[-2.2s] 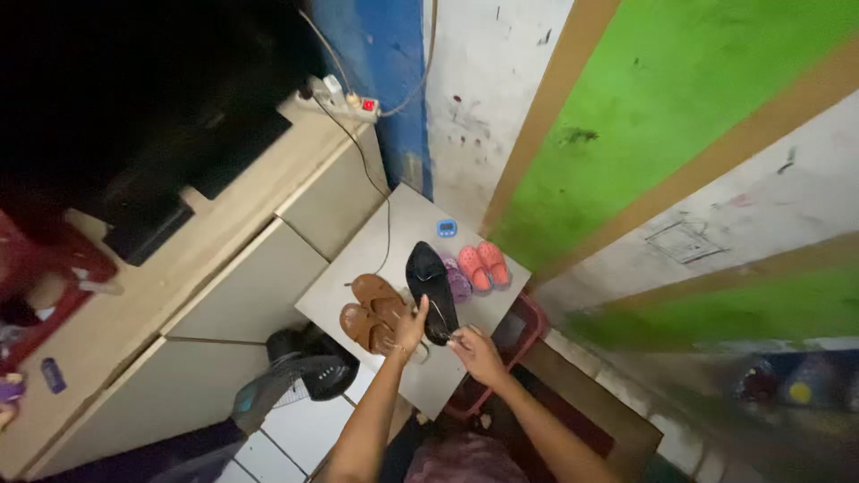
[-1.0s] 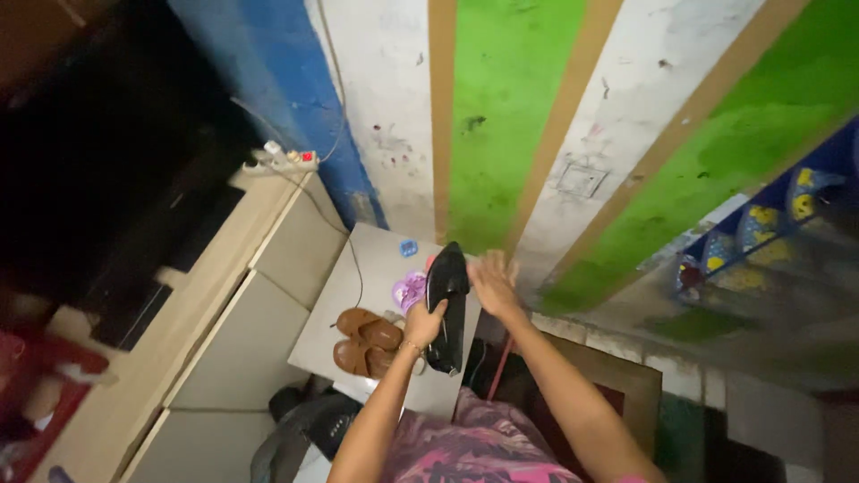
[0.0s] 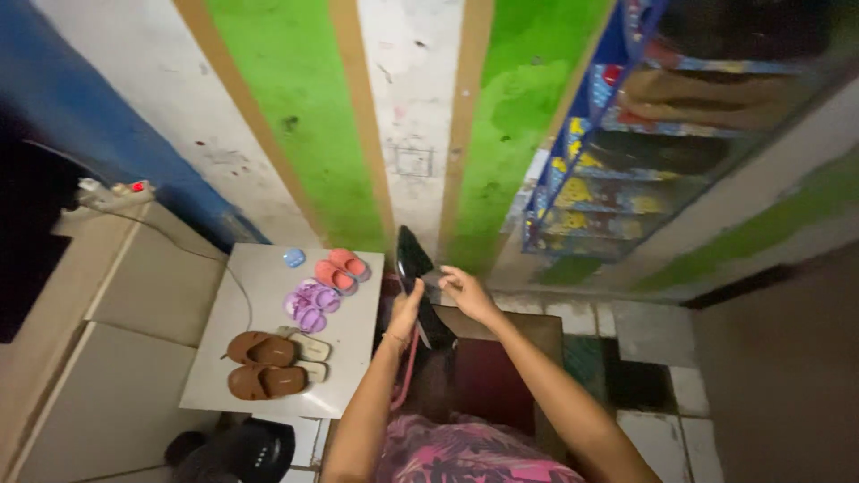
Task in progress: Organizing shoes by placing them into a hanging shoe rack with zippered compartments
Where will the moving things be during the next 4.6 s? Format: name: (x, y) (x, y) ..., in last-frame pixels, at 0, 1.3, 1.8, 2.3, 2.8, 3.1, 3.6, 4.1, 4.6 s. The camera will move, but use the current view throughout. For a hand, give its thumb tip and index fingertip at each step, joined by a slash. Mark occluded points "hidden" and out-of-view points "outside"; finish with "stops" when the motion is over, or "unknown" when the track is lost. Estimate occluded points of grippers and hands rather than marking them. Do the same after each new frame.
black pointed shoe: (420, 284) (474, 284) (502, 279) (578, 268) (636, 253) (670, 244) (777, 204) (788, 149) (673, 152)
left hand: (429, 275)/(426, 287) (462, 246)/(448, 243) (499, 261)/(480, 256) (597, 256)/(560, 246) (600, 230)/(604, 234) (638, 203)/(649, 203) (697, 181)/(666, 139) (663, 193)/(628, 150) (663, 203)/(628, 154)
right hand: (440, 285)/(440, 266) (507, 320)/(513, 308) (513, 292)/(514, 271) (590, 272)/(585, 262) (665, 246)/(667, 239) (726, 234)/(707, 240) outside/(844, 231) outside/(857, 157) (762, 117)/(735, 129)

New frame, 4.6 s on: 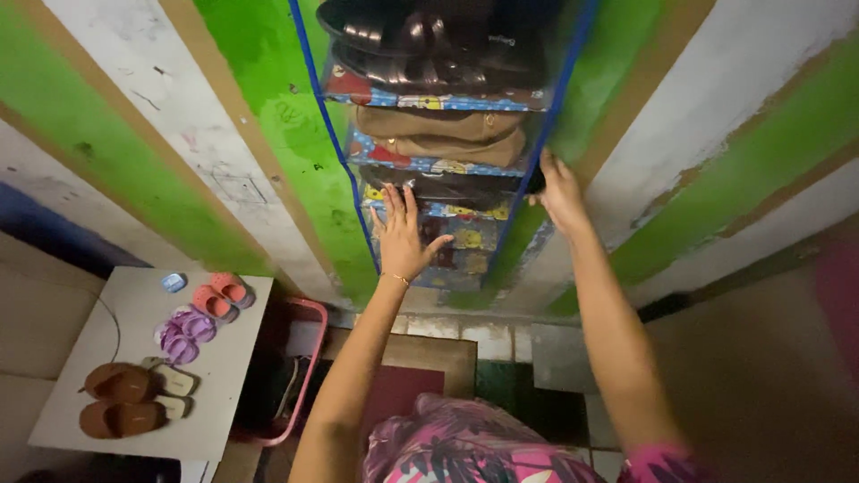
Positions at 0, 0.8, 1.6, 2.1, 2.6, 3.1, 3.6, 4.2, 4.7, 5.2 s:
black pointed shoe: (470, 185) (449, 183) stops
left hand: (452, 240)/(407, 188) (446, 243)/(407, 187) (429, 250)/(414, 194) (428, 238)/(416, 188) (434, 235)/(423, 185) (432, 232)/(421, 186) (438, 236)/(426, 188) (441, 257)/(426, 209) (368, 310)/(347, 264) (223, 391)/(179, 361)
right hand: (544, 150)/(530, 161) (504, 182)/(515, 178) (509, 184)/(503, 176) (523, 176)/(524, 165) (507, 172)/(509, 172) (511, 189)/(517, 192) (500, 183)/(512, 189) (509, 214)/(526, 198) (378, 291)/(379, 256) (231, 372)/(220, 340)

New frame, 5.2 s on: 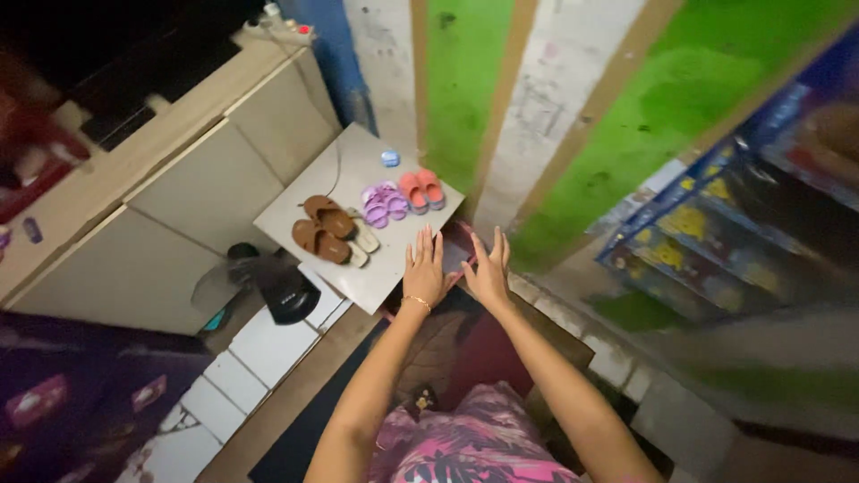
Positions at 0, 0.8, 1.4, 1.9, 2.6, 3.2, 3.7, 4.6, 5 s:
cream slide sandal: (361, 233) (361, 233) (361, 233) (360, 225) (356, 225) (346, 192) (374, 183) (373, 167) (357, 144)
left hand: (457, 276)/(440, 234) (373, 229)/(370, 234) (354, 242)/(350, 227) (356, 246)/(353, 234) (353, 253)/(345, 240) (346, 185)/(351, 200) (381, 186)/(372, 200) (374, 175)/(381, 181) (369, 161)/(367, 158)
right hand: (465, 264)/(473, 235) (385, 211)/(397, 217) (383, 229)/(388, 227) (364, 248)/(374, 235) (366, 250)/(372, 246) (365, 219)/(373, 220) (390, 142)/(392, 144) (368, 175)/(399, 161) (373, 178)/(388, 174)

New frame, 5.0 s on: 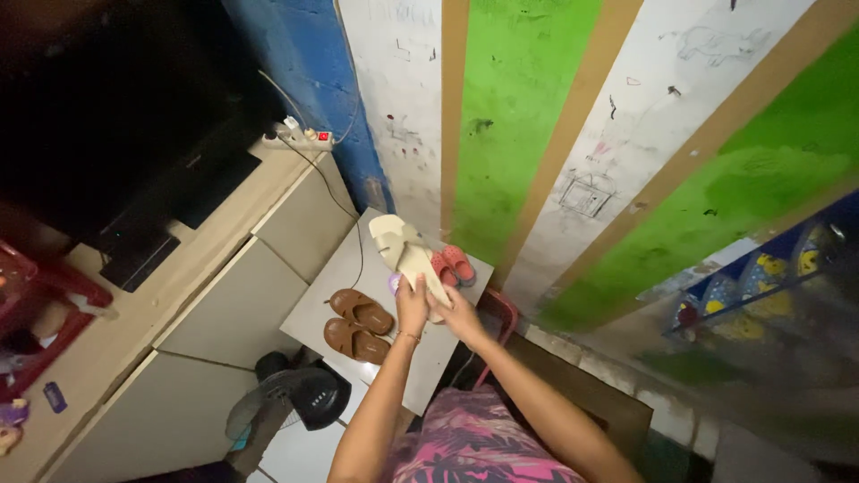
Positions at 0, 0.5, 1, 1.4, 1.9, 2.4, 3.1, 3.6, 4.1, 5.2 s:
cream slide sandal: (408, 263) (440, 279) (591, 328) (782, 401) outside outside outside (768, 311) outside outside
left hand: (421, 277)/(415, 270) (422, 259)/(416, 266) (568, 311)/(545, 303) (741, 381)/(712, 358) (839, 393)/(838, 365) outside/(845, 326) (858, 381)/(841, 335) (840, 380)/(829, 333) (843, 382)/(828, 334) (614, 370)/(596, 330)
right hand: (427, 294)/(436, 282) (464, 310)/(472, 293) (617, 362)/(627, 357) (797, 443)/(787, 448) outside outside outside (822, 334)/(821, 330) outside (614, 354)/(617, 325)

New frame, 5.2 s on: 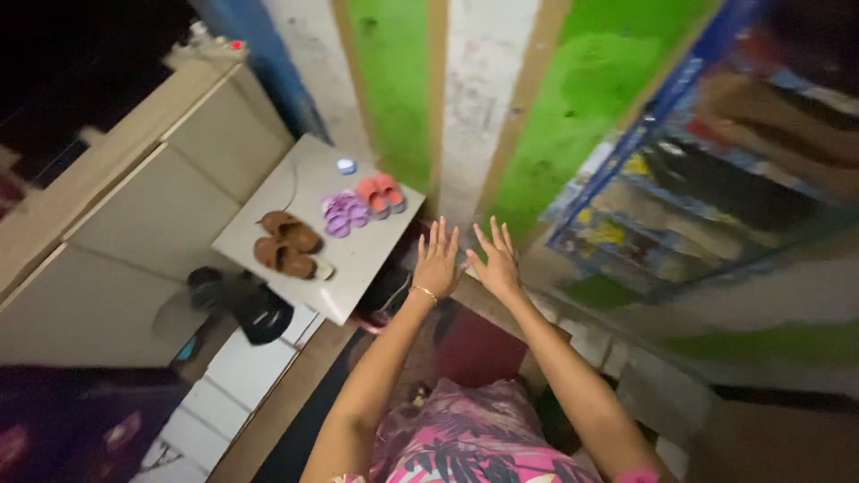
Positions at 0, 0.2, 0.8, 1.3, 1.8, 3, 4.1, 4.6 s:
cream slide sandal: (321, 268) (321, 268) (321, 268) (321, 268) (321, 278) (337, 249) (361, 189) (495, 246)
left hand: (468, 266)/(456, 230) (422, 267)/(408, 236) (338, 244)/(345, 229) (300, 256)/(297, 256) (306, 279)/(301, 265) (316, 271)/(325, 261) (360, 188)/(365, 195) (493, 237)/(490, 241)
right hand: (468, 251)/(474, 225) (424, 257)/(426, 230) (352, 216)/(345, 211) (333, 251)/(328, 241) (322, 285)/(327, 261) (348, 257)/(341, 250) (364, 164)/(400, 166) (546, 220)/(546, 232)

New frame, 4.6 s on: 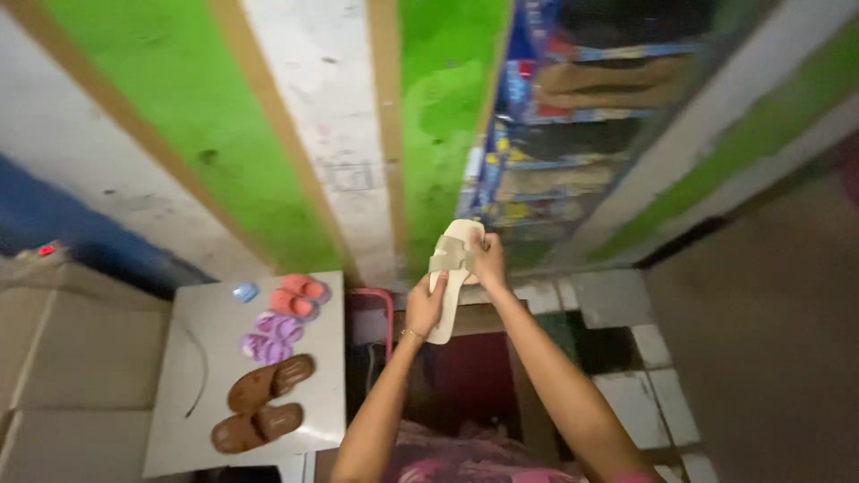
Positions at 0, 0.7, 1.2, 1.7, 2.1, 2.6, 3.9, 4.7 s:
cream slide sandal: (451, 278) (566, 286) (550, 249) (617, 215) (681, 210) (666, 158) (576, 171) (550, 179)
left hand: (446, 272)/(442, 276) (556, 281)/(540, 291) (550, 260)/(533, 270) (606, 238)/(596, 241) (643, 214)/(633, 208) (601, 202)/(584, 173) (582, 222)/(570, 180) (570, 227)/(562, 182)
right hand: (474, 230)/(478, 239) (599, 234)/(598, 229) (590, 249)/(586, 255) (645, 243)/(635, 239) (688, 197)/(678, 196) (701, 155)/(693, 161) (594, 153)/(588, 152) (586, 173)/(582, 163)

